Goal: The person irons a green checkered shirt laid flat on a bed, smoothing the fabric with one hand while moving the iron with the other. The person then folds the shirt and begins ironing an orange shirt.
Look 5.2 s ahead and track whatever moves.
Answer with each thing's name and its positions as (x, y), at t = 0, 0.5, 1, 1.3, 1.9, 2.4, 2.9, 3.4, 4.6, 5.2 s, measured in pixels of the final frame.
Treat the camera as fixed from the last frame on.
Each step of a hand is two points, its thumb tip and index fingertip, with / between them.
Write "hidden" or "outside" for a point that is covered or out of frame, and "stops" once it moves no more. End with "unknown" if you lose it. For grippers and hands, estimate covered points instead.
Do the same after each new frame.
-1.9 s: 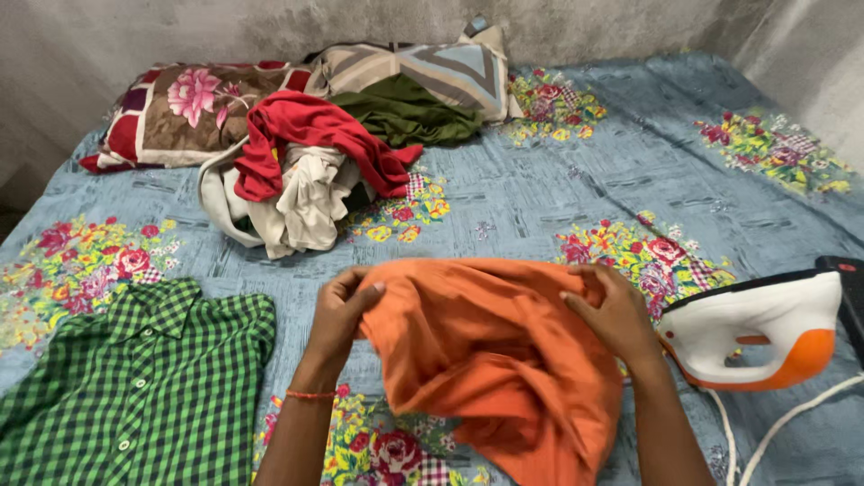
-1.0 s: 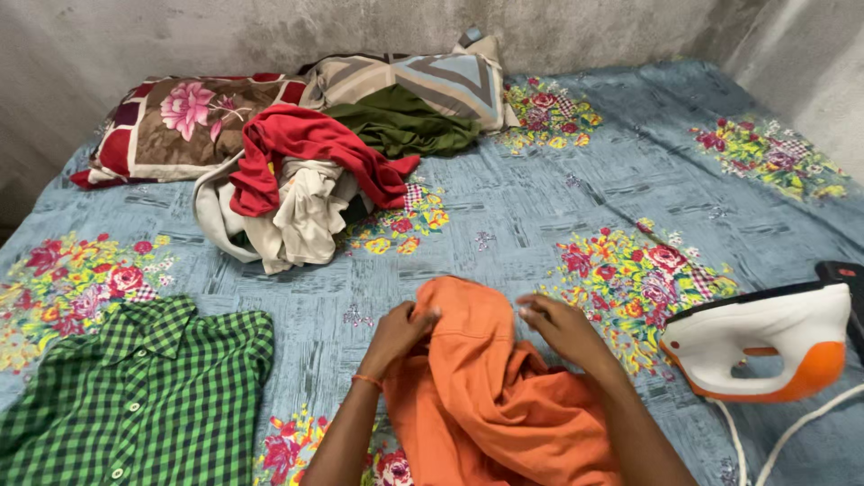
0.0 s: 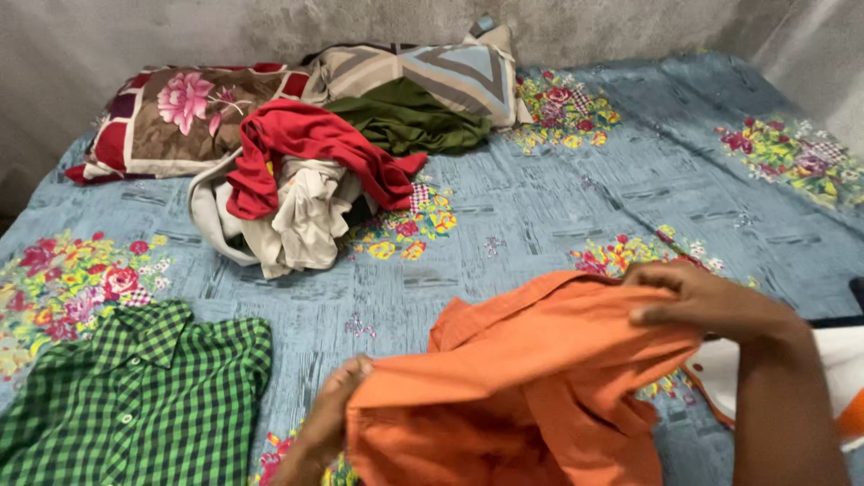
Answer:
orange shirt: (520, 392) (498, 319) (491, 309) (477, 304) (466, 306) (468, 309) (470, 290) (493, 285) (497, 332) (506, 349)
left hand: (367, 365)/(375, 373) (372, 281)/(335, 276) (365, 355)/(361, 336) (197, 262)/(174, 244) (464, 278)/(458, 278) (424, 271)/(437, 272) (463, 291)/(465, 282) (450, 301)/(447, 287) (419, 433)/(418, 418) (385, 474)/(391, 445)
right hand: (626, 313)/(621, 299) (582, 265)/(595, 236) (579, 317)/(594, 287) (574, 314)/(582, 312) (511, 309)/(502, 297) (518, 306)/(523, 307) (609, 189)/(611, 182) (603, 255)/(608, 258) (604, 418)/(606, 405) (648, 474)/(657, 432)

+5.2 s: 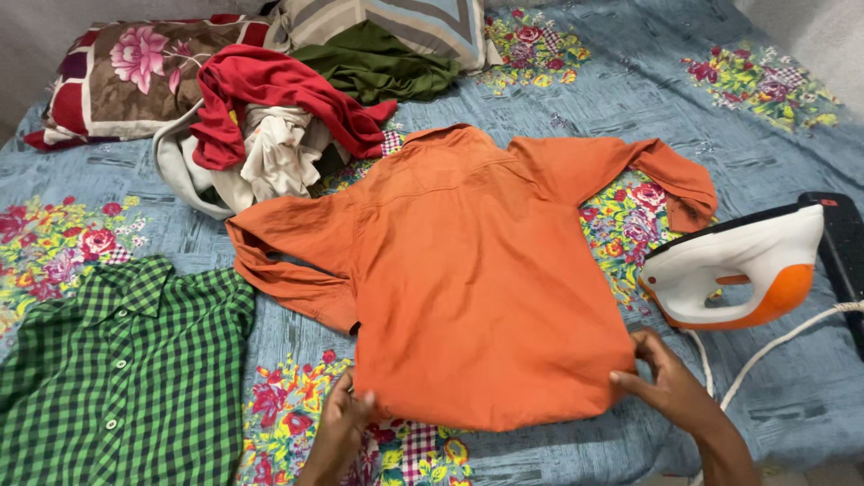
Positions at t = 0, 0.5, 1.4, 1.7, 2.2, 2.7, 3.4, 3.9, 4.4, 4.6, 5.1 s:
orange shirt: (479, 277) (487, 303) (480, 294) (475, 280) (477, 272) (470, 260) (475, 263) (472, 263) stops
left hand: (375, 391)/(379, 369) (375, 455)/(365, 399) (370, 269)/(362, 261) (361, 199)/(343, 181) (372, 179)/(361, 179) (398, 162)/(385, 145) (270, 245)/(240, 230) (176, 200)/(172, 196) (409, 185)/(394, 156) (428, 184)/(403, 158) (447, 226)/(436, 201)
right hand: (607, 372)/(616, 339) (647, 410)/(658, 362) (574, 227)/(572, 218) (563, 176)/(576, 157) (550, 141)/(551, 131) (514, 160)/(524, 129) (426, 224)/(431, 195) (428, 225)/(436, 197) (478, 187)/(487, 159) (512, 186)/(530, 162) (488, 230)/(498, 201)

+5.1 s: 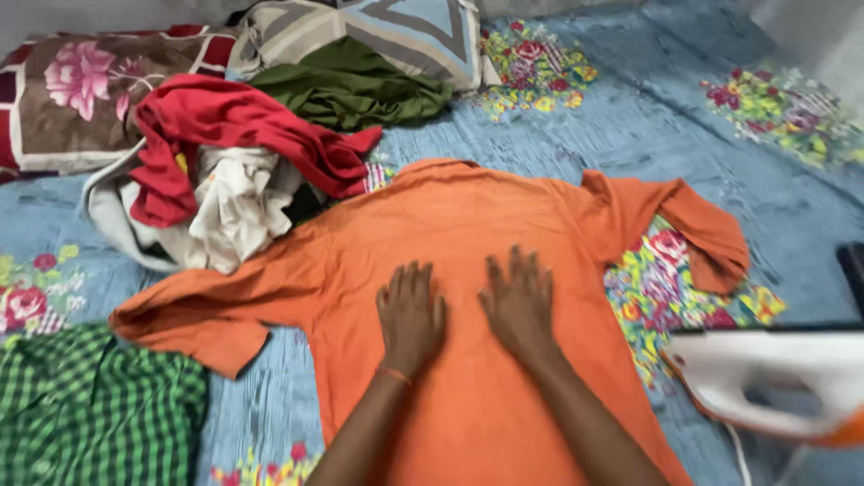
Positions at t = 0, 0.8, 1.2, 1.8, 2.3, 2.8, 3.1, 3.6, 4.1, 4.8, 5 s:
orange shirt: (466, 331) (478, 373) (482, 380) (477, 358) stops
white and orange iron: (780, 381) (780, 381) (780, 381) (780, 381) (780, 381) (780, 381) (769, 335) (480, 347) (419, 265) (419, 288) (415, 287)
left hand: (438, 297)/(425, 267) outside outside outside (402, 479)/(361, 429) (584, 466)/(573, 405) (653, 451)/(637, 384) (408, 313)/(388, 277) (363, 256)/(344, 228) (344, 256)/(339, 235) (347, 293)/(342, 267)
right hand: (486, 296)/(497, 261) outside outside outside/(616, 477) (611, 439)/(621, 407) (719, 447)/(763, 453) (760, 374)/(798, 360) (460, 316)/(478, 290) (405, 230)/(425, 223) (416, 273)/(418, 255) (404, 270)/(409, 253)

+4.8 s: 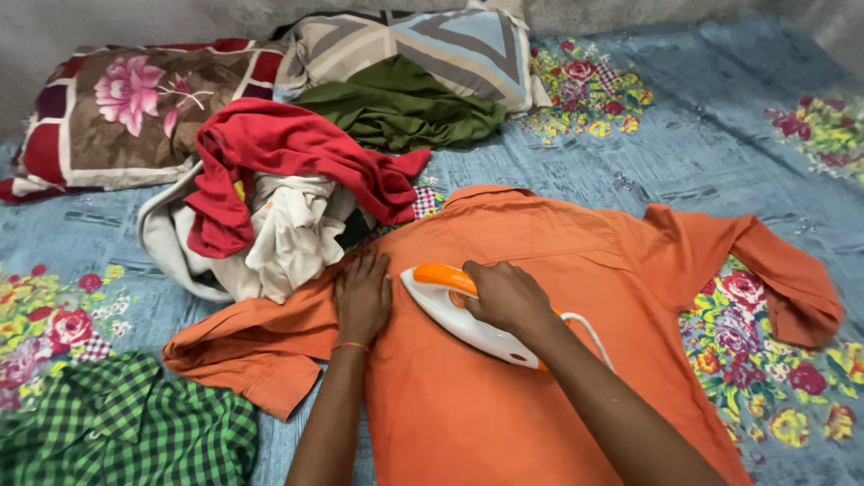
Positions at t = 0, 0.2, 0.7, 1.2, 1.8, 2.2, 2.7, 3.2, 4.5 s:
white and orange iron: (473, 317) (467, 319) (476, 368) (476, 433) outside outside outside outside outside
left hand: (388, 277)/(384, 254) (392, 316)/(387, 288) (385, 330)/(378, 296) (385, 329)/(379, 296) (367, 380)/(382, 348) (369, 385)/(381, 355) (423, 420)/(419, 389) (422, 426)/(417, 391) (485, 411)/(458, 366)
right hand: (472, 302)/(472, 282) (458, 298)/(463, 280) (478, 352)/(474, 331) (471, 419)/(475, 396) outside outside outside outside (598, 444)/(612, 410)

